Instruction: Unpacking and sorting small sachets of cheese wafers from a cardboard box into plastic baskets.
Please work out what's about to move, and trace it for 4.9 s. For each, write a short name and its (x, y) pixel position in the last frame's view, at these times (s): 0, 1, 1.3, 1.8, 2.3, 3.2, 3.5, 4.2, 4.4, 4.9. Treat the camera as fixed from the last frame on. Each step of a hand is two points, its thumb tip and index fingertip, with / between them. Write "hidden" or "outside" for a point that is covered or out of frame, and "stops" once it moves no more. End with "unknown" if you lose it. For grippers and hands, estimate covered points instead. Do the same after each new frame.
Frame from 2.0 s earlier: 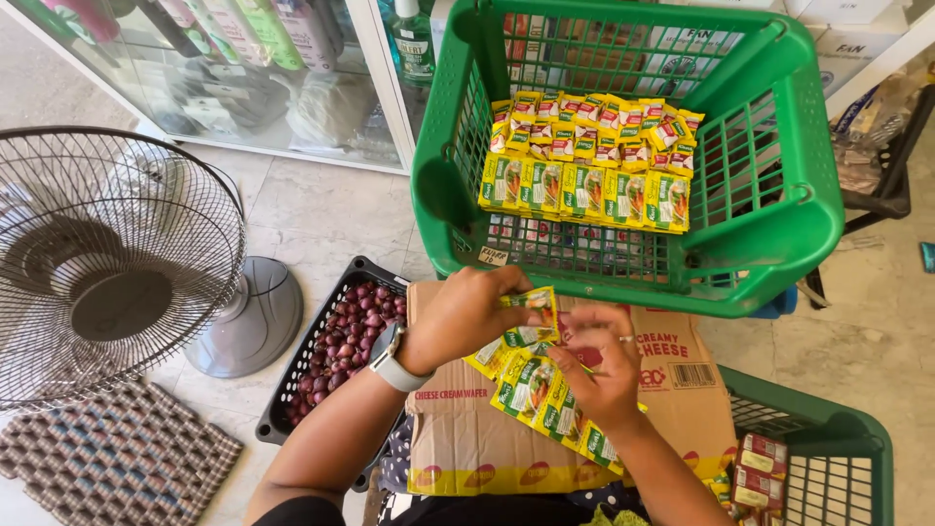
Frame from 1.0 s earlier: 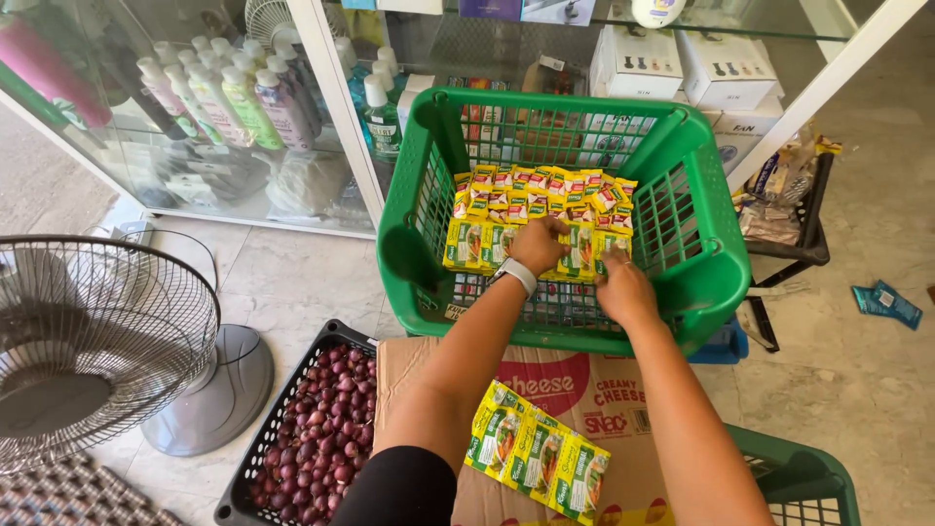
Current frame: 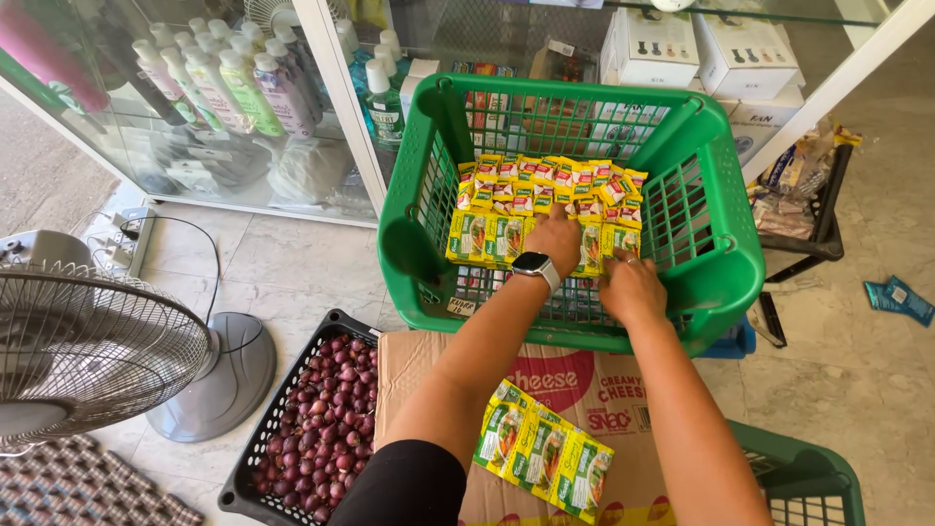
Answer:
strip of yellow-green Knorr sachets: (544, 451) (521, 446) (521, 451) (528, 461) (537, 467) (550, 454) (554, 444) (558, 439) (562, 436) (556, 431)
left hand: (568, 242)/(570, 235) (503, 411)/(499, 406) (520, 428)/(514, 416) (529, 437)/(526, 425) (533, 464)/(520, 434) (537, 436)/(523, 422) (532, 457)/(540, 408) (531, 443)/(526, 422) (533, 439)/(526, 407) (524, 441)/(515, 424)
right hand: (601, 283)/(605, 263) (533, 432)/(538, 425) (536, 436)/(542, 432) (554, 443)/(557, 444) (543, 471)/(560, 458) (550, 447)/(549, 442) (545, 454)/(577, 429) (550, 447)/(549, 442) (553, 444)/(549, 440) (550, 445)/(556, 443)

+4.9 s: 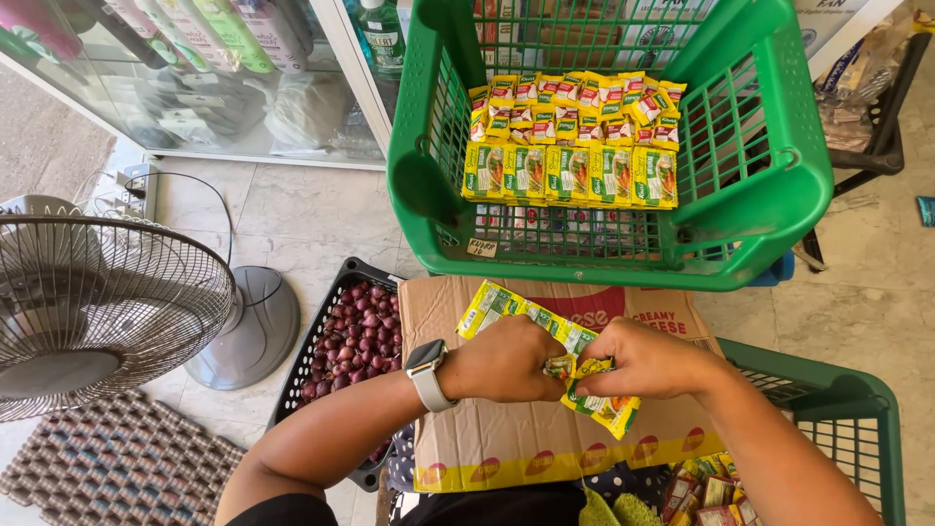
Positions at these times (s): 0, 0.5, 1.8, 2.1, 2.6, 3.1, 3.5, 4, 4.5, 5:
strip of yellow-green Knorr sachets: (589, 378) (575, 372) (555, 371) (555, 371) (555, 371) (555, 371) (555, 371) (555, 387) (572, 414) (572, 439)
yellow-green Knorr sachet: (557, 367) (512, 354) (597, 163) (570, 166) (572, 177) (572, 178) (568, 177) (561, 174) stops
left hand: (558, 392)/(547, 374) (530, 367)/(522, 339) (581, 175)/(573, 161) (563, 170)/(558, 151) (557, 181)/(560, 161) (551, 174)/(569, 168) (589, 173)/(598, 156) (579, 377)/(572, 362) (569, 388)/(557, 375) (550, 399)/(556, 388)
right hand: (584, 394)/(590, 392) (581, 393)/(576, 384) (601, 197)/(611, 188) (601, 221)/(598, 182) (593, 234)/(598, 189) (594, 235)/(596, 190) (610, 208)/(614, 170) (590, 375)/(587, 335) (579, 389)/(582, 386) (581, 388)/(580, 401)

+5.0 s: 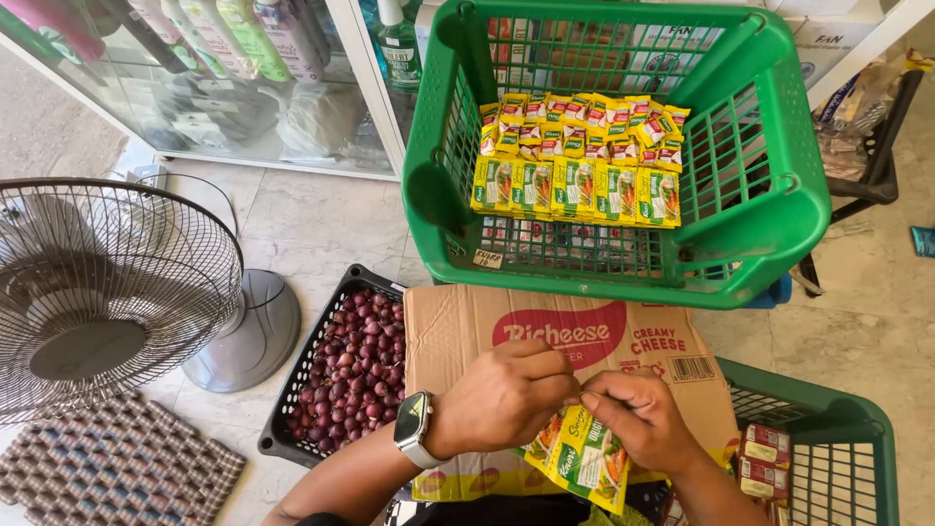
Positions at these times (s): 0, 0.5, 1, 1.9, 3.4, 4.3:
strip of yellow-green Knorr sachets: (581, 450) (574, 419) (577, 392) (581, 398) (559, 388) (559, 387)
yellow-green Knorr sachet: hidden hidden hidden (538, 377) (494, 333) (582, 167)
left hand: (561, 408)/(569, 397) (556, 405)/(562, 369) (557, 375)/(553, 363) (539, 396)/(547, 371) (502, 337)/(512, 300) (568, 179)/(562, 157)
right hand: (590, 400)/(588, 413) (577, 412)/(579, 391) (563, 389)/(583, 385) (562, 406)/(576, 388) (530, 337)/(546, 322) (588, 192)/(595, 172)

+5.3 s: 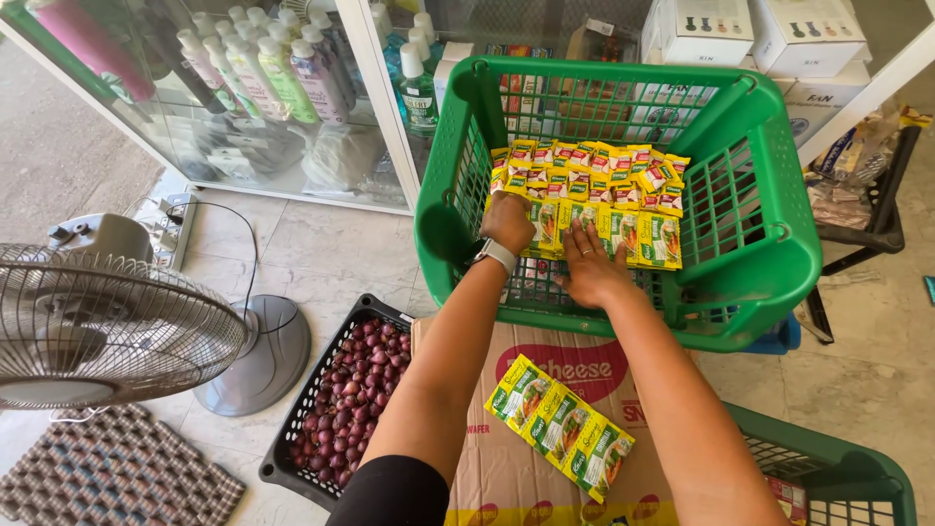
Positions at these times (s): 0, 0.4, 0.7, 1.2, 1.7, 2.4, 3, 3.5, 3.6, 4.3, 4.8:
strip of yellow-green Knorr sachets: (561, 427) (561, 427) (562, 444) (560, 441) (559, 451) (562, 448) (566, 437) (571, 426) (573, 431) (582, 436) (572, 431)
yellow-green Knorr sachet: hidden hidden hidden hidden hidden hidden hidden hidden hidden (539, 408) (506, 405)
left hand: (525, 226)/(530, 208) (568, 259)/(571, 236) (543, 407)/(545, 390) (544, 393)/(539, 382) (543, 421)/(545, 407) (546, 446)/(546, 415) (550, 432)/(541, 416) (550, 433)/(547, 393) (546, 438)/(545, 398) (548, 425)/(542, 401) (510, 437)/(516, 399)
right hand: (556, 279)/(567, 230) (576, 287)/(584, 254) (561, 408)/(570, 396) (562, 406)/(564, 401) (566, 413)/(569, 418) (561, 458)/(566, 434) (557, 444)/(574, 432) (561, 427)/(561, 418) (557, 433)/(558, 416) (570, 434)/(562, 429) (557, 445)/(558, 427)

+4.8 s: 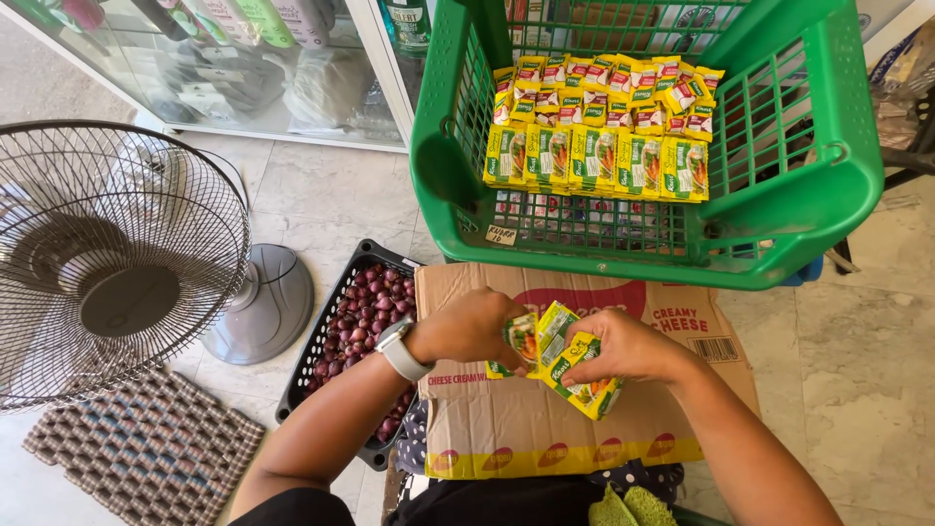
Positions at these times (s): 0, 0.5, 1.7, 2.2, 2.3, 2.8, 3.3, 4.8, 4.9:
strip of yellow-green Knorr sachets: (580, 368) (555, 387) (555, 384) (555, 384) (555, 384) (555, 384) (555, 384) (552, 397) (549, 401)
yellow-green Knorr sachet: (514, 345) (485, 333) (517, 164) (518, 172) (524, 172) (524, 178) (521, 185) (488, 168) (488, 168)
left hand: (518, 376)/(524, 338) (481, 338)/(491, 308) (526, 107)/(523, 101) (521, 112)/(519, 103) (533, 116)/(532, 111) (523, 157)/(519, 141) (530, 157)/(530, 144) (548, 382)/(545, 343) (553, 375)/(543, 351)
right hand: (566, 383)/(567, 365) (532, 340)/(540, 339) (533, 222)/(539, 170) (538, 234)/(539, 174) (538, 233)/(539, 174) (533, 241)/(541, 177) (575, 210)/(581, 157) (565, 385)/(567, 346) (565, 390)/(566, 354)

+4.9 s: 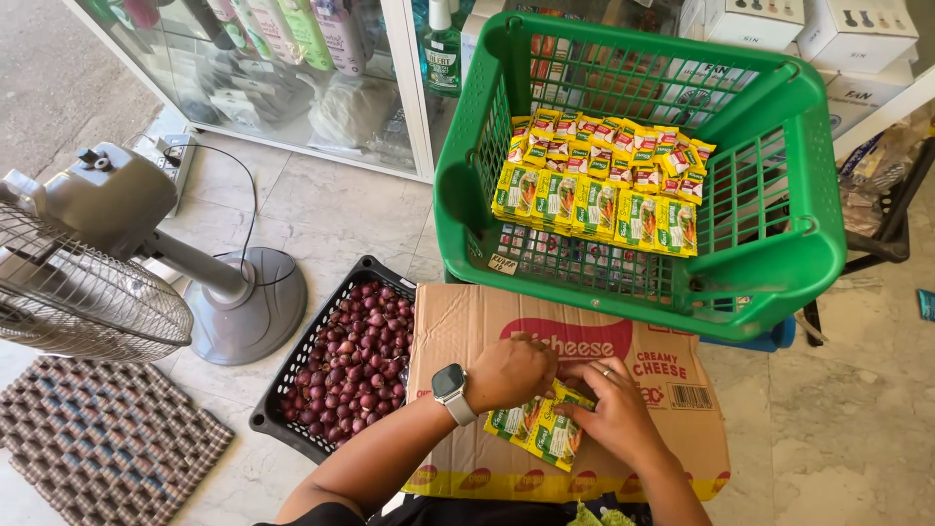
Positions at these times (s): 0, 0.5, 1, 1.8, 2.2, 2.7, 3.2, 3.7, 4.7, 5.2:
strip of yellow-green Knorr sachets: (541, 422) (555, 439) (566, 466) (566, 455) (572, 456) (573, 437) (562, 429) (575, 445) (547, 400) (547, 400)
yellow-green Knorr sachet: hidden hidden hidden hidden hidden (532, 418) (537, 425) (544, 417) (496, 328) (592, 301)
left hand: (548, 395)/(541, 371) (555, 399)/(550, 390) (556, 435)/(572, 427) (540, 445)/(544, 418) (548, 449)/(540, 432) (550, 442)/(546, 416) (536, 438)/(532, 419) (540, 462)/(554, 415) (501, 335)/(499, 283) (603, 282)/(592, 281)
right hand: (559, 410)/(563, 375) (567, 413)/(578, 407) (581, 437)/(577, 436) (555, 455)/(566, 439) (562, 463)/(568, 446) (557, 443)/(572, 423) (542, 447)/(557, 433) (557, 447)/(560, 433) (521, 370)/(535, 342) (615, 333)/(628, 338)

